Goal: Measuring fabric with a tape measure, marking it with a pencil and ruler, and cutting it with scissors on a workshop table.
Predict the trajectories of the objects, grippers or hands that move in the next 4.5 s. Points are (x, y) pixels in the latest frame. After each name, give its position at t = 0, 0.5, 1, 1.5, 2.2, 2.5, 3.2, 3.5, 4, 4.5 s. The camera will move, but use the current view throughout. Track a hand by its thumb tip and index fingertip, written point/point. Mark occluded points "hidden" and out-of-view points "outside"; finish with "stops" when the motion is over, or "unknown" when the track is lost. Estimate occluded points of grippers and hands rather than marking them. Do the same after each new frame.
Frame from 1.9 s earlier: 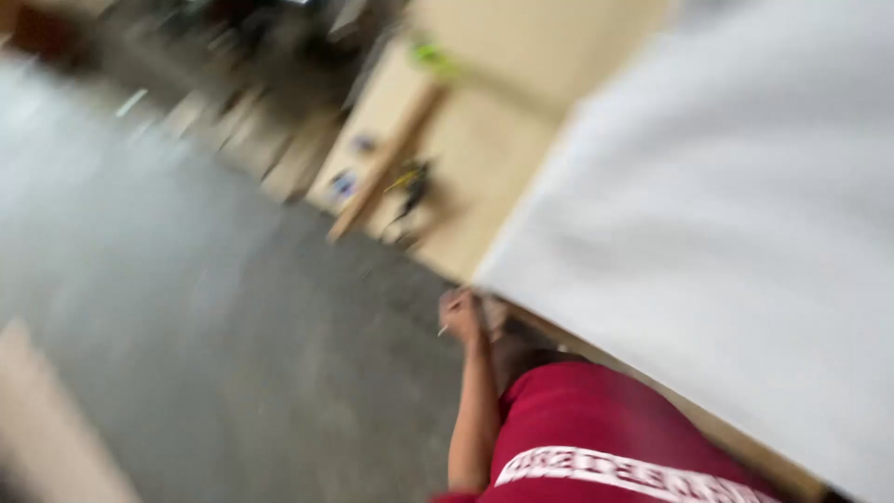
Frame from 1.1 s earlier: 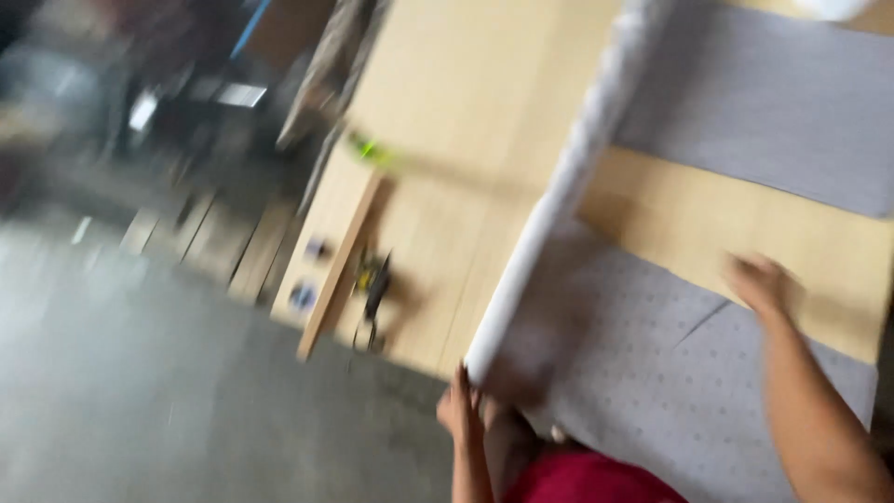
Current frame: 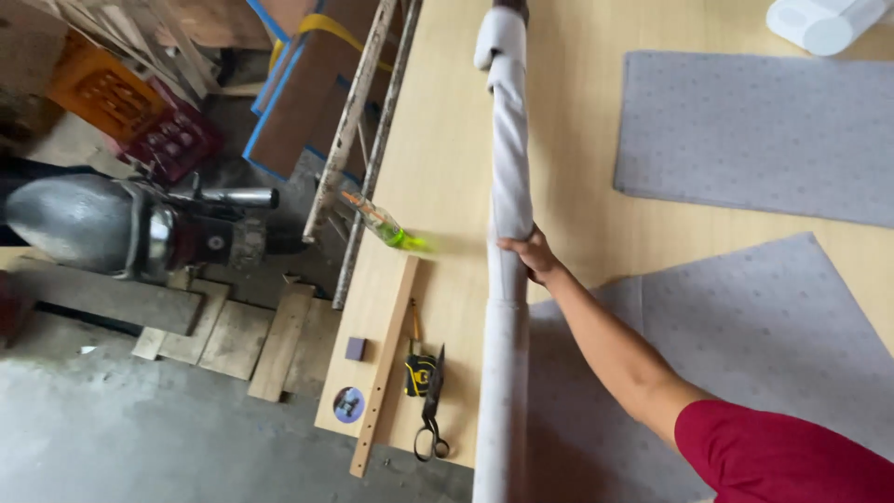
roll of grey patterned fabric: (508, 272) (489, 284) (557, 357) (666, 389) (629, 380) (638, 381) (615, 364) (625, 367) (630, 362) (632, 364)
white cigarette: hidden outside hidden hidden outside (488, 502) (575, 471) (635, 422) (647, 427) (649, 427)
right hand: (492, 241)/(508, 217) (521, 218)/(541, 182) (831, 409)/(872, 419) outside outside outside outside outside outside outside

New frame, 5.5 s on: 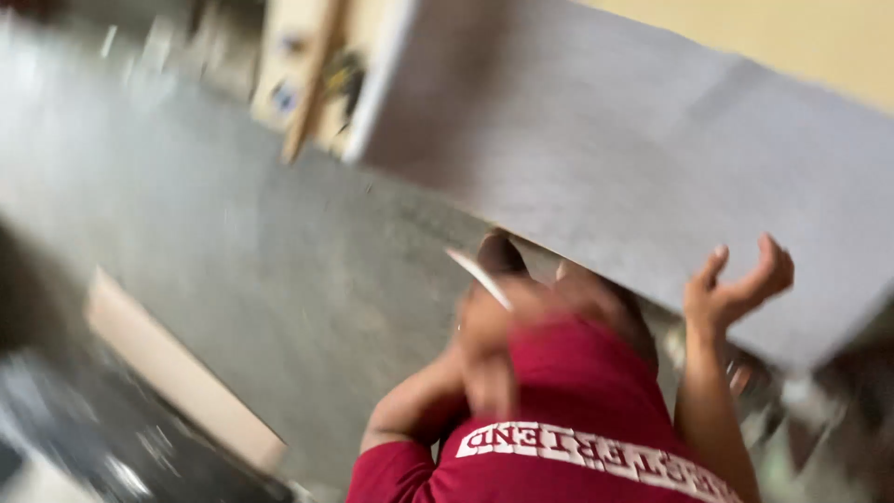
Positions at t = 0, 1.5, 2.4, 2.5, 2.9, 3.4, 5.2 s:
black and yellow tape measure: (342, 74) (343, 37) (381, 249) (406, 270) (408, 240) (441, 218) (445, 221)
orange pencil: hidden outside (435, 216) (467, 252) hidden hidden hidden
left hand: (567, 87)/outside (344, 36)/(330, 35) (386, 247)/(409, 234) (419, 262)/(442, 256) (441, 226)/(435, 237) (475, 200)/(457, 213) (468, 200)/(452, 196)
right hand: (712, 251)/(746, 237) outside (401, 210)/(410, 209) (430, 239)/(439, 236) (779, 341)/(778, 348) (769, 341)/(759, 352) unknown

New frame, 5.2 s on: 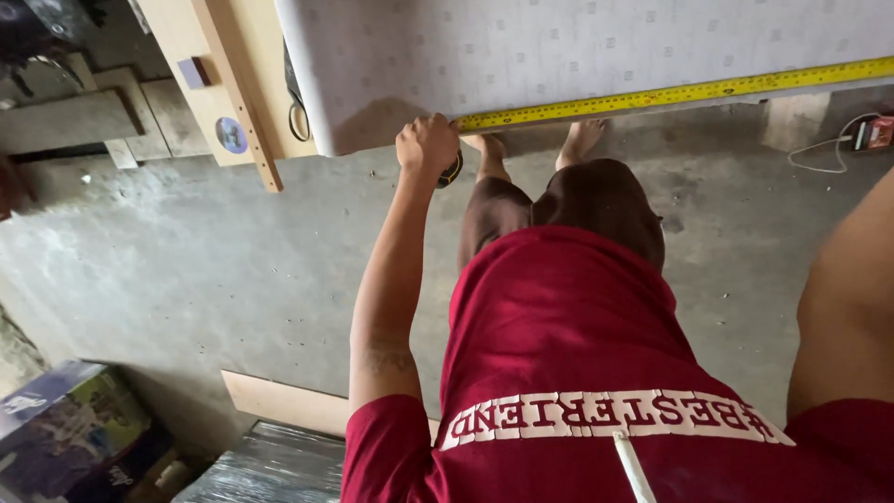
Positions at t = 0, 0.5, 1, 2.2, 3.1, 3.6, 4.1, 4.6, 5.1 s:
black and yellow tape measure: (447, 165) (459, 165) (467, 163) (457, 126) (452, 157) (455, 155) (436, 159) (424, 83) outside
orange pencil: hidden hidden hidden (534, 143) (527, 132) (529, 134) (606, 115) outside outside
left hand: (455, 127)/(437, 133) (474, 122)/(442, 138) (477, 121)/(456, 139) (442, 127)/(445, 140) (464, 96)/(441, 115) (466, 95)/(444, 113) (466, 116)/(455, 137) (469, 51)/(442, 87) outside

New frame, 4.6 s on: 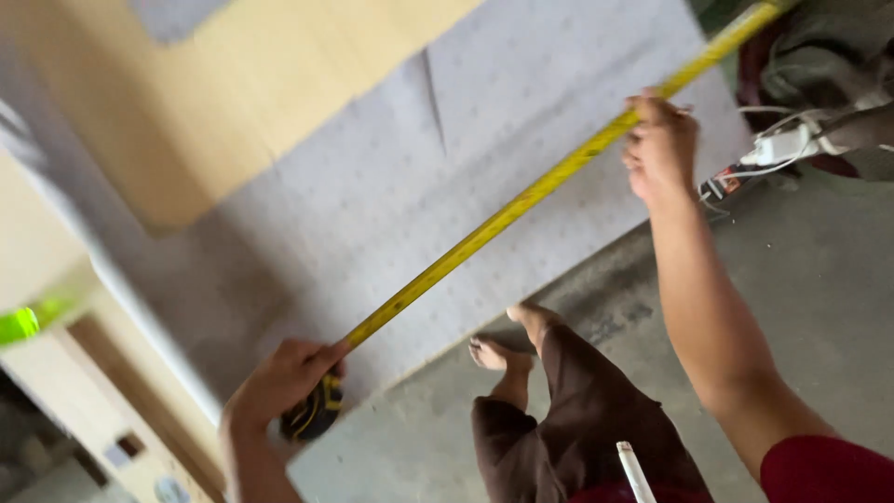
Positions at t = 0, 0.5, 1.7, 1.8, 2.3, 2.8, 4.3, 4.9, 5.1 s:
black and yellow tape measure: (313, 405) (222, 288) (246, 250) (250, 249) (265, 248) (270, 242) (271, 242) (431, 477) outside
orange pencil: (673, 112) outside outside outside (414, 66) (273, 151) (293, 140) (764, 296) (773, 338)
left hand: (347, 346)/(338, 383) (234, 228)/(238, 267) (235, 196)/(223, 222) (237, 194)/(224, 223) (244, 196)/(236, 219) (245, 193)/(237, 216) (247, 192)/(239, 215) (403, 438)/(382, 381) (326, 501)/(299, 466)
right hand: (639, 93)/(629, 104) outside/(521, 6) outside/(521, 6) outside/(516, 7) (544, 1)/(537, 0) (237, 145)/(259, 167) (265, 121)/(287, 152) (788, 270)/(726, 267) (826, 363)/(780, 339)

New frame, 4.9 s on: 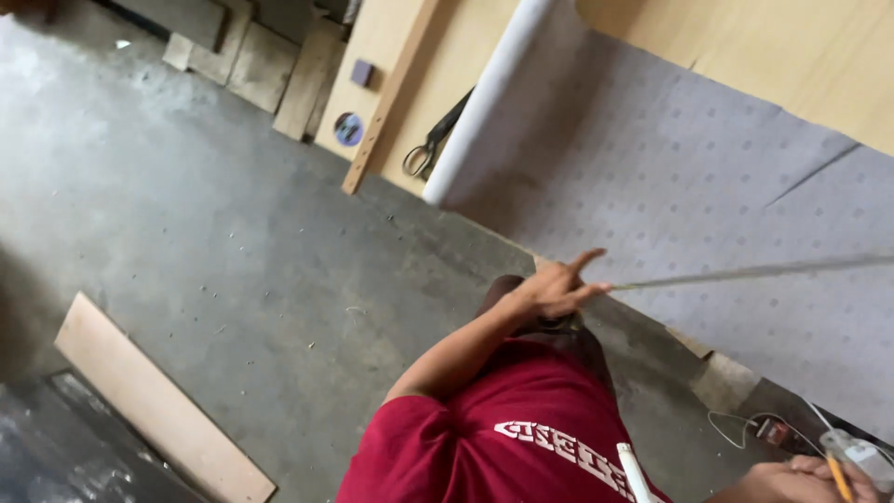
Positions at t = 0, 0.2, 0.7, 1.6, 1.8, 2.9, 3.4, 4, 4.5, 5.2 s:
black and yellow tape measure: (559, 319) (487, 299) (405, 129) (427, 78) stops
orange pencil: (840, 478) (851, 491) (724, 433) hidden hidden (568, 286) (578, 289) (572, 287) (571, 287) hidden
wooden ruler with holes: (391, 91) (391, 91) (391, 91) (373, 77) (434, 117) (623, 165) stops
left hand: (608, 288)/(602, 249) (514, 256)/(499, 221) (392, 58)/(368, 45) (382, 30)/(385, 31) (450, 68)/(437, 66) (674, 136)/(672, 82) (674, 134)/(676, 83) (679, 132)/(687, 87) (683, 134)/(687, 96) (620, 188)/(687, 90)
right hand: (884, 484)/(838, 446) outside/(841, 497) (751, 475)/(728, 423) (614, 361)/(590, 349) (535, 302)/(537, 299) (572, 267)/(569, 264) (584, 269)/(576, 263) (576, 266)/(568, 263) (572, 267)/(568, 264) (578, 283)/(577, 273)

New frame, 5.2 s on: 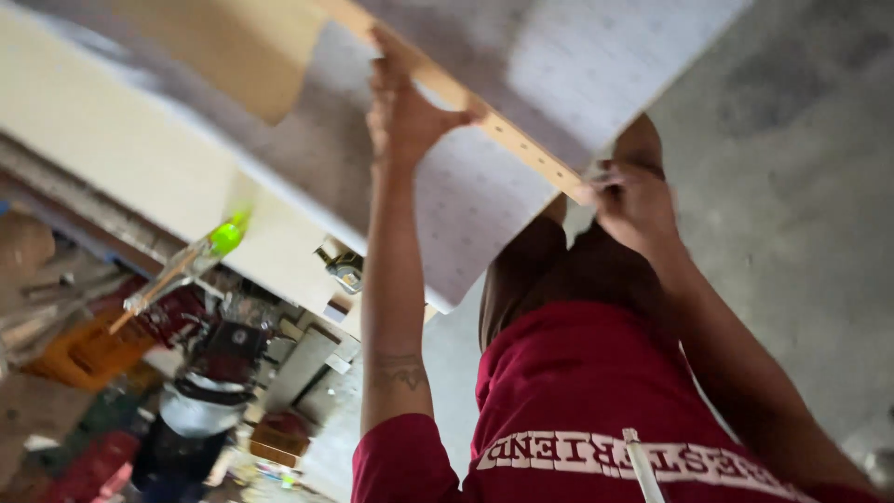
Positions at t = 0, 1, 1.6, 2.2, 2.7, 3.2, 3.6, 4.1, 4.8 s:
orange pencil: hidden (339, 5) outside (528, 128) (692, 233) (397, 305) (350, 318) (348, 326) (348, 326)
wooden ruler with holes: (454, 95) (434, 89) (437, 93) (437, 96) (459, 90) (289, 350) (362, 326) (355, 347) (375, 338)
black tailor scissors: (391, 286) (391, 286) (391, 286) (391, 286) (391, 286) (391, 286) (391, 286) (385, 271) (384, 310)
left hand: (483, 116)/(368, 33) (469, 124)/(366, 43) (479, 122)/(369, 48) (482, 126)/(366, 52) (426, 67)/(425, 72) (325, 344)/(276, 346) (368, 319)/(336, 325) (367, 345)/(353, 344) (377, 340)/(375, 330)
right hand: (599, 191)/(586, 185) outside/(336, 9) outside/(333, 3) (529, 141)/(466, 113) (716, 222)/(712, 225) (409, 308)/(386, 280) (385, 332)/(362, 310) (416, 294)/(397, 282) (409, 325)/(393, 317)

